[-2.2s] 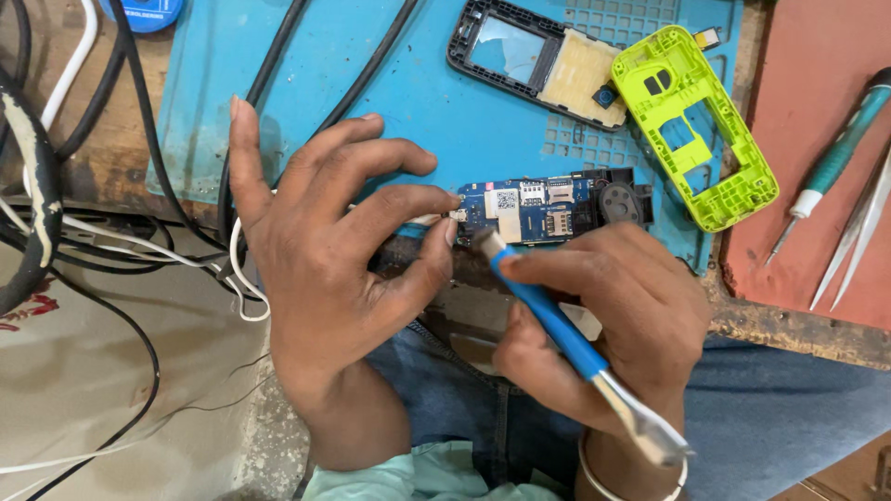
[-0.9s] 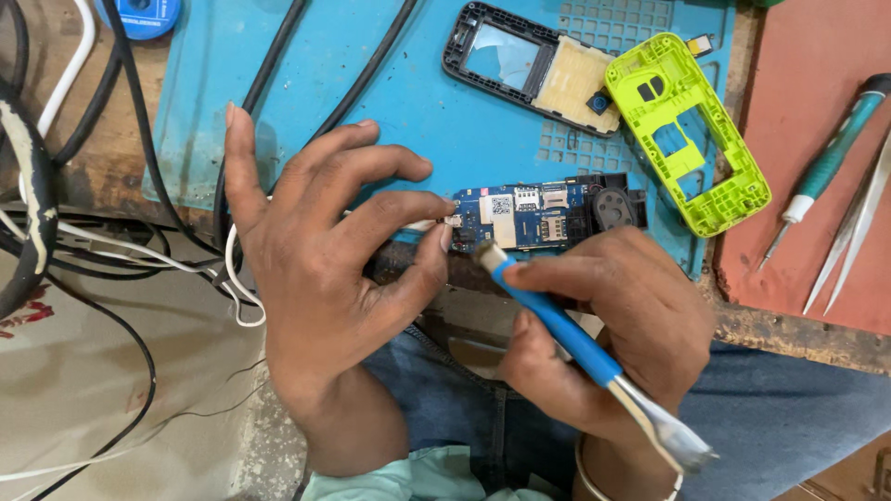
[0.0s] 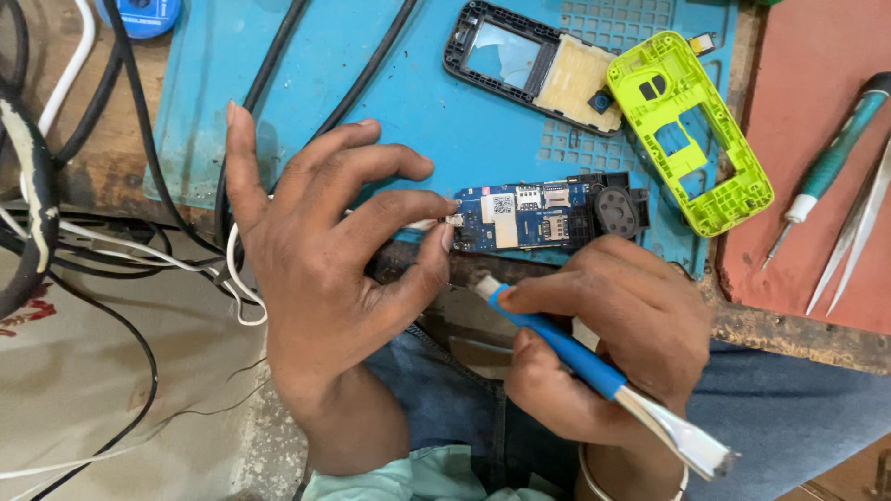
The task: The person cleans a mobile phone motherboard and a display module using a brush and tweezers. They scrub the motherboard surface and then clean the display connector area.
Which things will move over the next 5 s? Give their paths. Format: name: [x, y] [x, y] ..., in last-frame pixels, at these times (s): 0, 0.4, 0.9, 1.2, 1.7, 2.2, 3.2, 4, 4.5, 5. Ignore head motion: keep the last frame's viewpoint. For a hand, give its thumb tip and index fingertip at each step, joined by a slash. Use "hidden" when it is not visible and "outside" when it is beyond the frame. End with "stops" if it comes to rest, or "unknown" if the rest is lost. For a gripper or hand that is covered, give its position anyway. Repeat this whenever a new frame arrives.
blue-handled metal brush: [601, 374] [578, 357] [590, 371] [601, 377] [604, 384] [606, 383] [588, 366] [569, 345] stops
right hand: [515, 337]/[520, 289] [517, 321]/[527, 275] [508, 330]/[513, 283] [517, 336]/[525, 288] [514, 348]/[520, 295] [524, 341]/[528, 294] [514, 313]/[521, 267] [531, 311]/[538, 266] [527, 313]/[537, 270] [523, 312]/[532, 265]

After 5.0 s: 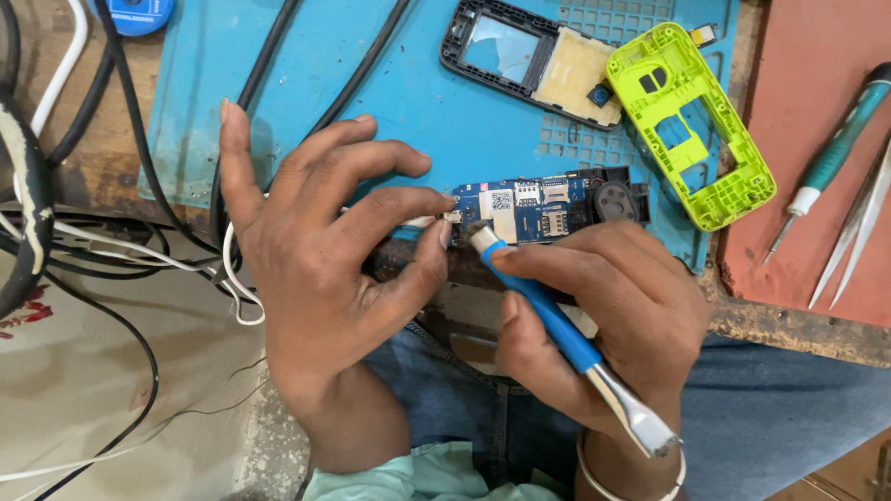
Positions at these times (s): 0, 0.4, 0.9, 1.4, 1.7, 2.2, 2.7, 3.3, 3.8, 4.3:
blue-handled metal brush: [574, 344] [609, 380] [609, 378] [607, 377] [601, 371] [589, 369] [579, 362] [562, 350] [591, 369] [588, 369]
right hand: [524, 309]/[534, 261] [522, 338]/[521, 294] [523, 332]/[520, 293] [517, 336]/[521, 292] [513, 321]/[518, 278] [506, 311]/[520, 270] [511, 309]/[517, 266] [503, 311]/[510, 271] [505, 323]/[512, 287] [511, 328]/[520, 288]

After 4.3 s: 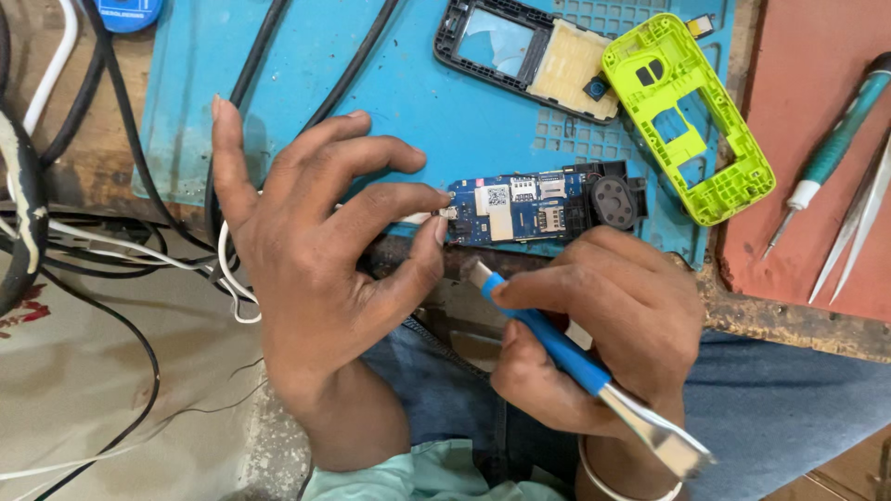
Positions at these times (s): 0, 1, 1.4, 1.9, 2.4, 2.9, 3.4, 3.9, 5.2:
blue-handled metal brush: [585, 369] [582, 361] [591, 375] [592, 371] [594, 374] [593, 375] [582, 373] [598, 377] [837, 303]
right hand: [506, 328]/[515, 288] [505, 307]/[512, 267] [502, 319]/[513, 291] [501, 322]/[511, 284] [505, 322]/[513, 289] [500, 321]/[515, 291] [496, 324]/[506, 288] [498, 319]/[509, 288] outside/[884, 266]

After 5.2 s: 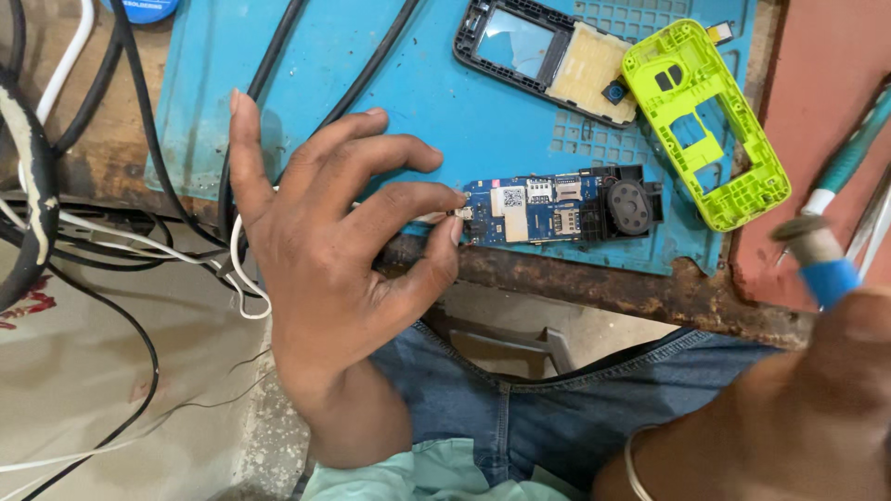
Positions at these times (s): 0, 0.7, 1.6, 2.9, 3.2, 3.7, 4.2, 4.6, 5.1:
blue-handled metal brush: [844, 306] [885, 162] [870, 172] hidden hidden hidden hidden hidden hidden
metal tweezers: [876, 223] hidden [862, 257] [561, 283] [527, 255] [514, 251] [513, 253] [516, 255] [521, 262]
right hand: outside [844, 209]/[847, 205] [872, 241]/[861, 232] [545, 302]/[569, 283] [533, 297]/[560, 258] [523, 305]/[547, 261] [519, 305]/[547, 264] [522, 300]/[550, 267] [521, 305]/[553, 271]

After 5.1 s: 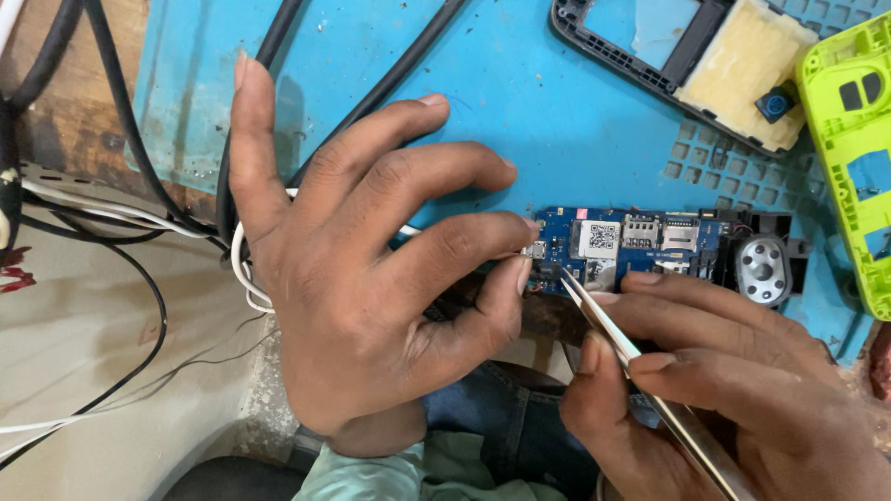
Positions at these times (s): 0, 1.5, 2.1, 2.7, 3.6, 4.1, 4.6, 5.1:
metal tweezers: [659, 392] [663, 401] [664, 400] [661, 400] [678, 405] [673, 395] [668, 388] [716, 435]
right hand: [588, 351]/[651, 333] [585, 344]/[672, 337] [586, 345]/[671, 333] [578, 344]/[665, 330] [589, 331]/[669, 340] [585, 332]/[666, 324] [586, 333]/[658, 331] [585, 322]/[687, 344]

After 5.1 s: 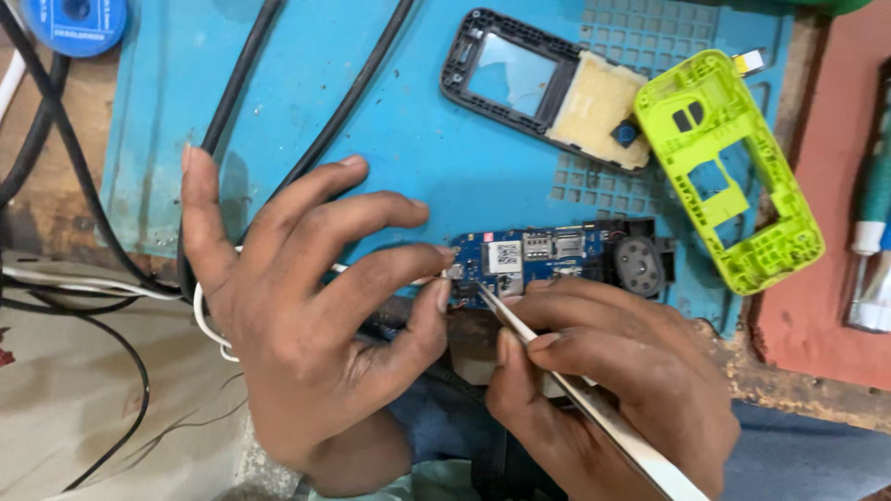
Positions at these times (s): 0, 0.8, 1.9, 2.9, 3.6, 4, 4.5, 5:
metal tweezers: [592, 401] [583, 408] [604, 423] [796, 373] [634, 420] [652, 429] stops
left hand: [442, 278]/[434, 267] [441, 265]/[427, 249] [448, 271]/[430, 261] [445, 278]/[434, 263] [449, 274]/[434, 261] [435, 272]/[429, 221] [488, 308]/[485, 250] [491, 314]/[481, 256]
right hand: [491, 324]/[556, 329] [498, 326]/[532, 321] [511, 345]/[555, 344] [659, 347]/[729, 348] [574, 377]/[619, 359] [557, 371]/[597, 346] [570, 376]/[603, 360] [556, 360]/[600, 340]

